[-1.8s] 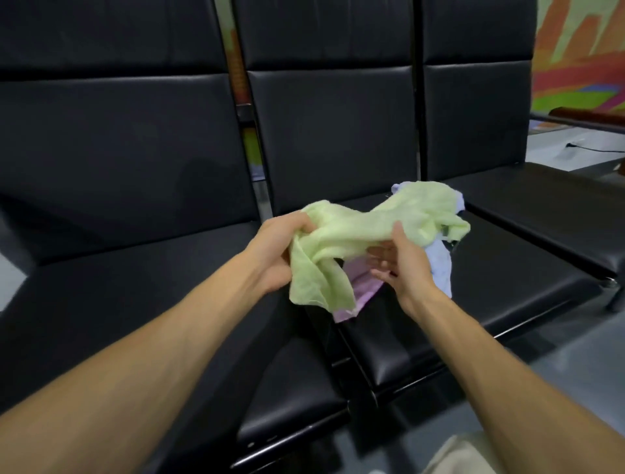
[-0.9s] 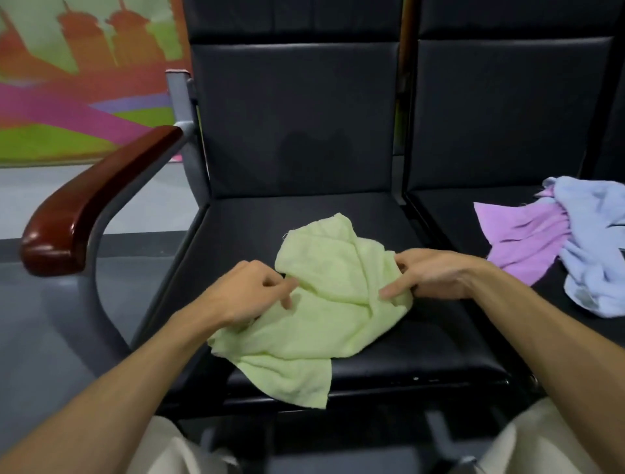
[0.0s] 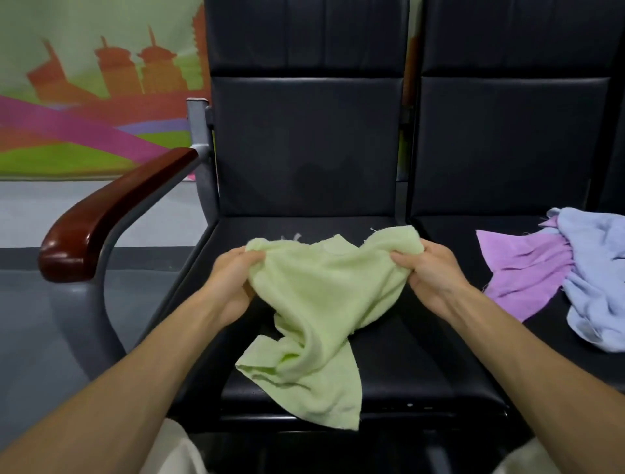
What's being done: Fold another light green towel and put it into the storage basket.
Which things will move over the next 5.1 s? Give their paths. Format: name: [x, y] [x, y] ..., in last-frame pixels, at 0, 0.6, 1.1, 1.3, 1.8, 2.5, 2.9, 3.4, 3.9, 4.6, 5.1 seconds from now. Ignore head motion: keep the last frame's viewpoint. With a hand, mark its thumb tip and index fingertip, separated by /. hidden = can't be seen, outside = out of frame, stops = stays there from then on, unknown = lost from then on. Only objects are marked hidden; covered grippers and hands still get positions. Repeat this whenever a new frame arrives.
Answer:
light green towel: [320, 308] [317, 322] [329, 305] [332, 308] [299, 220] [300, 223] [317, 217] [298, 249] [327, 307] [320, 346] [316, 312]
left hand: [267, 257]/[271, 251] [252, 306]/[228, 311] [230, 242]/[243, 242] [233, 247]/[241, 240] [136, 28]/[152, 63] outside [72, 2]/outside outside/[66, 31] [63, 33]/[69, 57] [240, 240]/[237, 249] [261, 267]/[266, 253]
right hand: [391, 257]/[385, 239] [389, 308]/[393, 293] [421, 242]/[413, 247] [425, 239]/[421, 233] [456, 95]/[447, 52] outside [590, 20]/[555, 31] [540, 61]/[557, 68] [543, 69]/[541, 82] [399, 241]/[393, 244] [374, 260]/[372, 248]

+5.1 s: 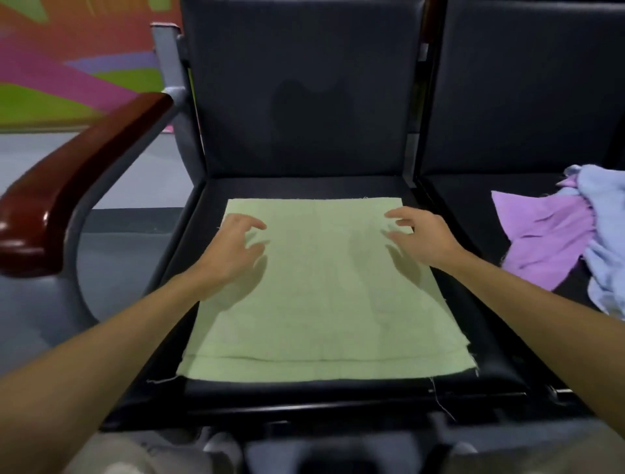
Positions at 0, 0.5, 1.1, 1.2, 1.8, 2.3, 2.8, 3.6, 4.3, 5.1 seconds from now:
light green towel: [324, 288] [322, 295] [323, 277] [323, 277] [324, 283] [326, 299] [331, 300] [320, 269] [318, 312] [365, 312]
left hand: [262, 241]/[266, 225] [237, 400]/[241, 355] [246, 313]/[245, 307] [251, 320]/[249, 310] [215, 330]/[229, 315] [221, 338]/[212, 343] [213, 253]/[220, 257] [242, 236]/[218, 221] [240, 239]/[244, 250] [437, 294]/[411, 302]
right hand: [388, 231]/[385, 217] [420, 393]/[412, 350] [417, 330]/[412, 327] [421, 326]/[428, 334] [435, 331]/[434, 321] [439, 329]/[462, 343] [439, 275]/[441, 277] [387, 235]/[380, 218] [352, 307]/[344, 289] [451, 257]/[441, 255]

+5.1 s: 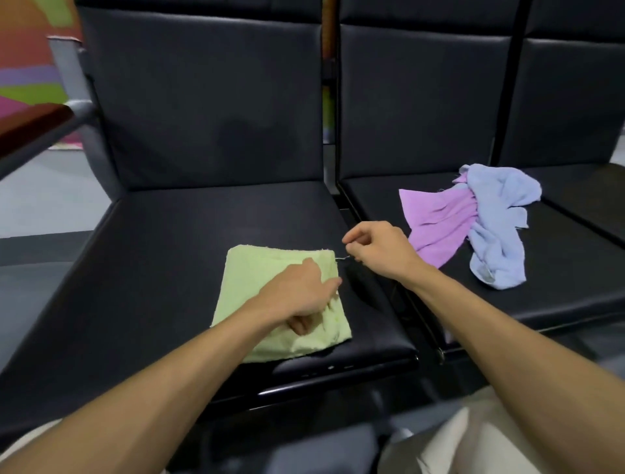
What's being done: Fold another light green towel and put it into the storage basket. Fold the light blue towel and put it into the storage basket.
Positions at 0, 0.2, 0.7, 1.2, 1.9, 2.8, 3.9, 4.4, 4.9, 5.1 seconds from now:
light green towel: [273, 303] [285, 309] [233, 304] [218, 282] [208, 311] [222, 298] hidden hidden hidden hidden
left hand: [335, 277]/[315, 288] [288, 252]/[298, 249] [210, 299]/[212, 297] [182, 318]/[197, 295] [176, 288]/[178, 281] [198, 265]/[184, 268] outside unknown
right hand: [350, 244]/[342, 243] [330, 260]/[330, 266] [255, 291]/[259, 278] [243, 299]/[256, 286] [276, 288]/[270, 292] [285, 289]/[255, 268] outside unknown

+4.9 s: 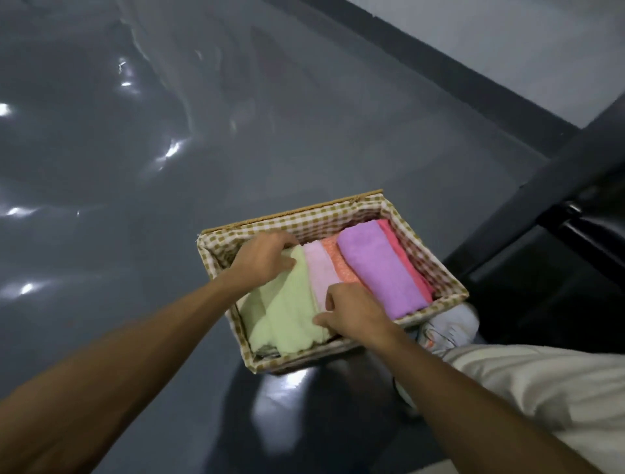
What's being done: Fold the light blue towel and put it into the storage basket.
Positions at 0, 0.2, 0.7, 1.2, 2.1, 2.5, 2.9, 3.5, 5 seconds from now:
left hand: [293, 260]/[297, 245] [365, 231]/[372, 218] outside outside outside outside unknown
right hand: [314, 318]/[330, 303] [417, 282]/[416, 277] outside outside unknown

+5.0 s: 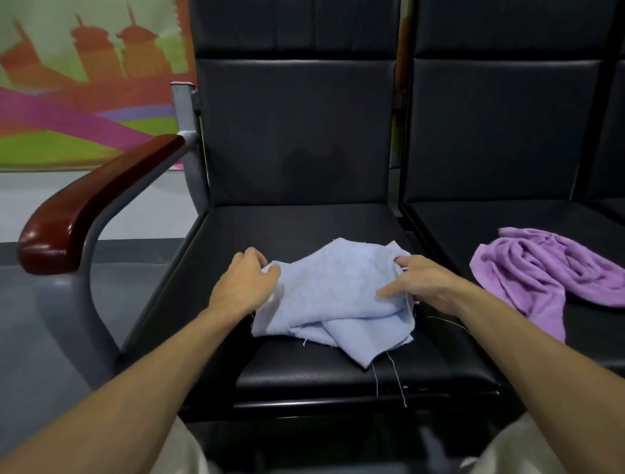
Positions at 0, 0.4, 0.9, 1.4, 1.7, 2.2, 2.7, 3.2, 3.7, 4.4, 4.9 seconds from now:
light blue towel: [337, 295] [344, 296] [345, 291] [351, 297] [347, 300] [321, 198] [260, 194] [268, 206] [286, 222] [301, 248] [308, 274]
left hand: [274, 264]/[264, 267] [261, 304]/[259, 303] [235, 264]/[257, 255] [242, 245]/[249, 249] [223, 241]/[241, 249] [129, 13]/[179, 31] outside outside [37, 12]/[43, 1] outside [48, 13]/[67, 43]
right hand: [378, 296]/[378, 280] [390, 260]/[391, 269] [417, 235]/[418, 238] [435, 261]/[430, 261] [444, 262]/[428, 219] [513, 41]/outside outside outside [493, 13]/outside [555, 4]/outside [521, 70]/[523, 61]

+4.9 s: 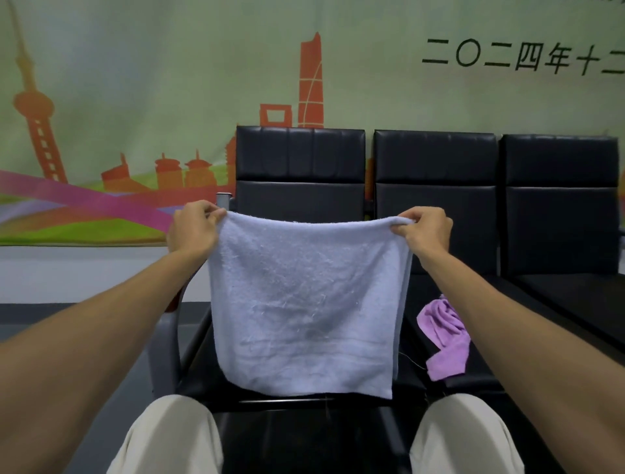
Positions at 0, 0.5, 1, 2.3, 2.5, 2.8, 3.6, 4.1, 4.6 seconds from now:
light blue towel: [311, 305] [310, 326] [308, 329] [307, 322] [309, 321] [308, 324] [309, 324] [309, 322] [309, 316]
left hand: [221, 205]/[219, 210] [249, 255]/[250, 260] [262, 291]/[262, 282] [251, 317]/[252, 317] [252, 305]/[255, 304] [249, 355]/[251, 355] [252, 365]/[255, 362] [249, 349]/[244, 355] [255, 341]/[248, 334]
right hand: [397, 222]/[394, 221] [372, 253]/[364, 252] [354, 288]/[349, 278] [352, 351]/[356, 351] [365, 304]/[368, 305] [372, 362]/[373, 362] [377, 363]/[377, 360] [378, 355]/[376, 351] [368, 325]/[371, 330]

